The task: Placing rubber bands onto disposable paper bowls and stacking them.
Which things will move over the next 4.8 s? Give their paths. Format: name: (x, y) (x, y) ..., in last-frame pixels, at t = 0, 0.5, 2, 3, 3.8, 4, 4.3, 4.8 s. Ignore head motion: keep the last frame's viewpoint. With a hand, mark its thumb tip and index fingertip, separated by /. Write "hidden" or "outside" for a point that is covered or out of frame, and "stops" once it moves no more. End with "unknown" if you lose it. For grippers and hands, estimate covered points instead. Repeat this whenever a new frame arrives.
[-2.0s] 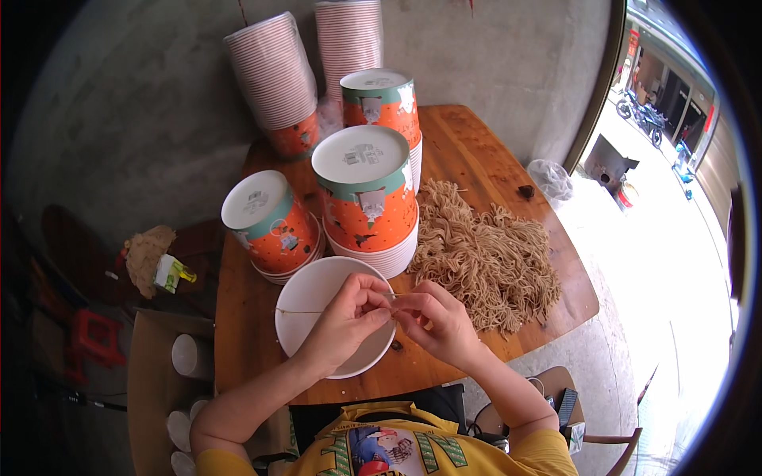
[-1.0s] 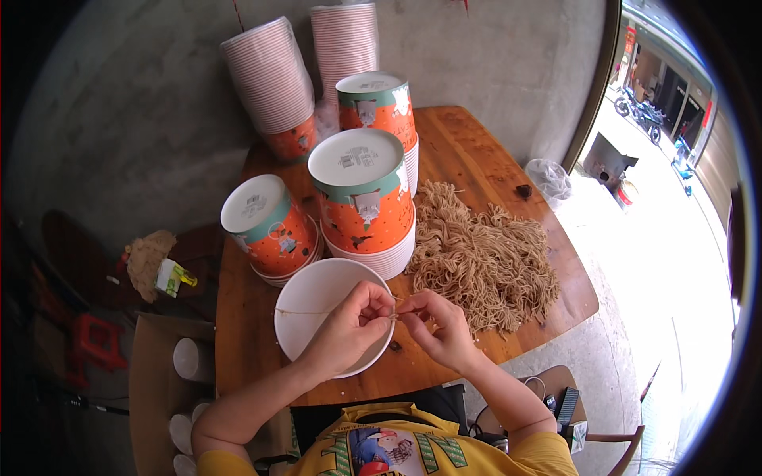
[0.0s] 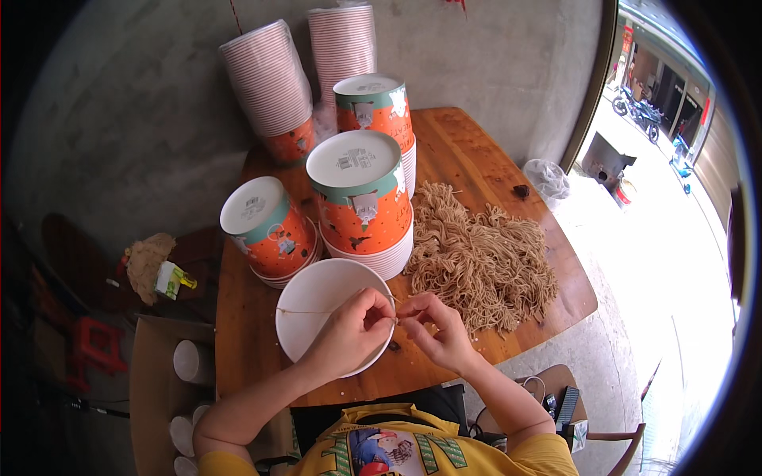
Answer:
orange paper bowl: (335, 317) (336, 316) (337, 315) (338, 315) (323, 319) (321, 319) (322, 319) (295, 360)
piece of tan twine: (313, 312) (315, 311) (318, 309) (324, 309) (342, 344) (348, 342) (352, 336) (346, 296)
left hand: (390, 323)/(387, 314) (389, 322)/(383, 310) (387, 322)/(384, 316) (381, 326)/(373, 319) (336, 365)/(329, 350) (344, 351)/(337, 349) (342, 366)/(334, 366) (259, 331)/(259, 310)
right hand: (406, 322)/(404, 311) (402, 325)/(403, 315) (416, 320)/(421, 314) (409, 328)/(412, 320) (345, 332)/(345, 326) (347, 331)/(347, 325) (362, 314)/(358, 307) (366, 337)/(363, 302)

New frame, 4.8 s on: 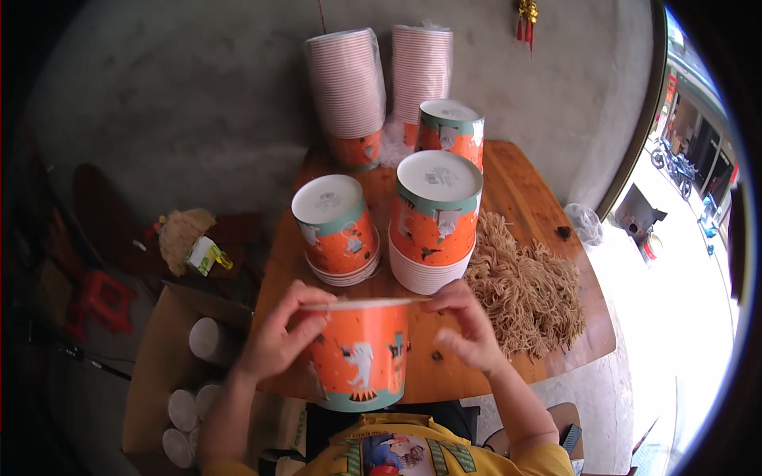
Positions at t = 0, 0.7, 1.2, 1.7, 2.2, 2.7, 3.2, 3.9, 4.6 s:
orange paper bowl: (360, 353) (325, 204) (338, 216) stops
orange paper bowl: (437, 207) (437, 207) (437, 207) (432, 207) (446, 162) (499, 258) (382, 309) (387, 305) (387, 305)
piece of tan twine: hidden hidden hidden hidden hidden hidden hidden (460, 341) (423, 379)
left hand: (324, 321)/(328, 301) (291, 220)/(271, 166) (316, 233)/(288, 190) (377, 265)/(357, 232) (404, 256)/(385, 221) (439, 328)/(446, 299) (387, 360)/(395, 348) (418, 397)/(418, 365) (404, 396)/(418, 396)
right hand: (428, 340)/(432, 307) (350, 162)/(360, 148) (407, 187)/(432, 145) (413, 200)/(422, 176) (452, 155)/(462, 128) (562, 294)/(558, 258) (485, 302)/(485, 298) (420, 391)/(417, 381) (422, 369)/(419, 361)

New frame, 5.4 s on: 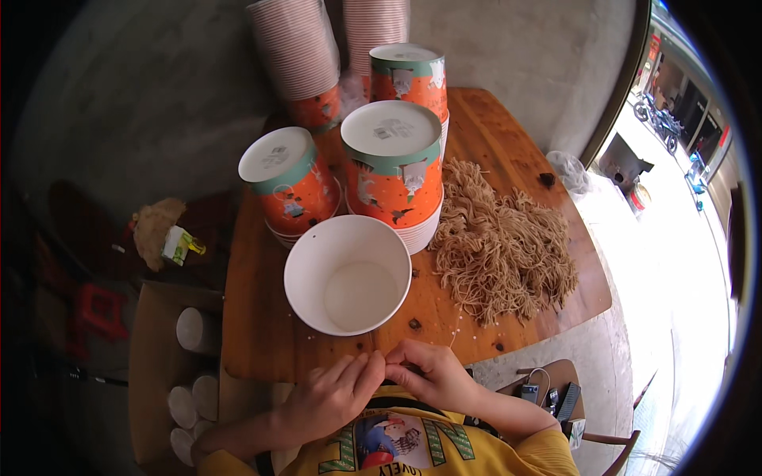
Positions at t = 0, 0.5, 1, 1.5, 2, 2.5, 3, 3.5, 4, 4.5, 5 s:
orange paper bowl: (348, 275) (348, 275) (348, 275) (342, 274) (344, 274) (352, 283) (364, 287) (363, 287) (367, 285) (373, 289) (377, 289)
piece of tan twine: (386, 363) (391, 356) (420, 343) (377, 315) (376, 322) (404, 323) (415, 325) (415, 305) (428, 279) (397, 287) (443, 290)
left hand: (366, 377)/(377, 356) (384, 365)/(376, 357) (378, 348)/(375, 328) (354, 322)/(369, 295) (360, 326)/(375, 297) (394, 319)/(391, 315) (413, 292)/(412, 294) (422, 302)/(429, 301) (427, 301)/(431, 304) (434, 304)/(439, 297) (438, 303)/(440, 303)
right hand: (385, 372)/(386, 363) (393, 359)/(392, 356) (402, 345)/(406, 343) (382, 321)/(394, 315) (379, 317)/(395, 312) (400, 329)/(411, 321) (426, 339)/(426, 333) (422, 284)/(406, 293) (437, 287)/(418, 278) (411, 299)/(401, 287) (451, 299)/(453, 300)

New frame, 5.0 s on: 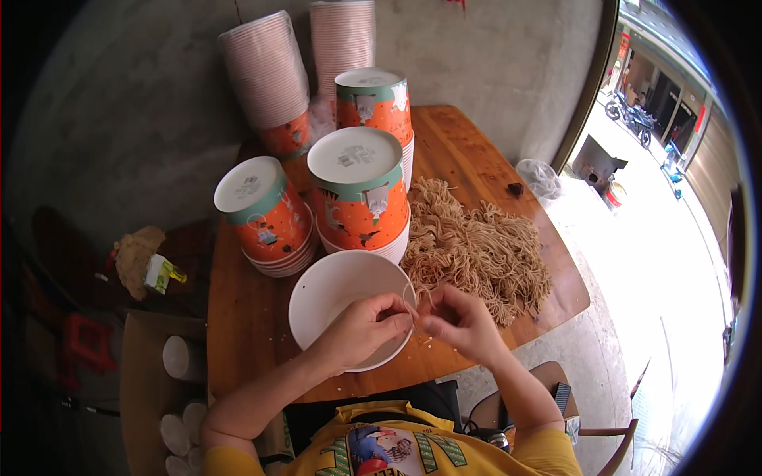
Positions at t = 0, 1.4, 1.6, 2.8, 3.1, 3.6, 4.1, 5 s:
piece of tan twine: (413, 306) (404, 327) (403, 321) (402, 329) (401, 328) (408, 332) (413, 331) (420, 338)
left hand: (409, 319)/(412, 319) (399, 329)/(397, 313) (397, 331)/(397, 308) (394, 333)/(398, 320) (393, 330)/(396, 320) (401, 332)/(398, 316) (411, 332)/(403, 310) (409, 335)/(404, 316)
right hand: (421, 314)/(424, 314) (409, 332)/(416, 300) (408, 331)/(413, 316) (411, 335)/(414, 328) (411, 337)/(413, 329) (413, 337)/(419, 331) (423, 336)/(427, 324) (426, 333)/(419, 333)

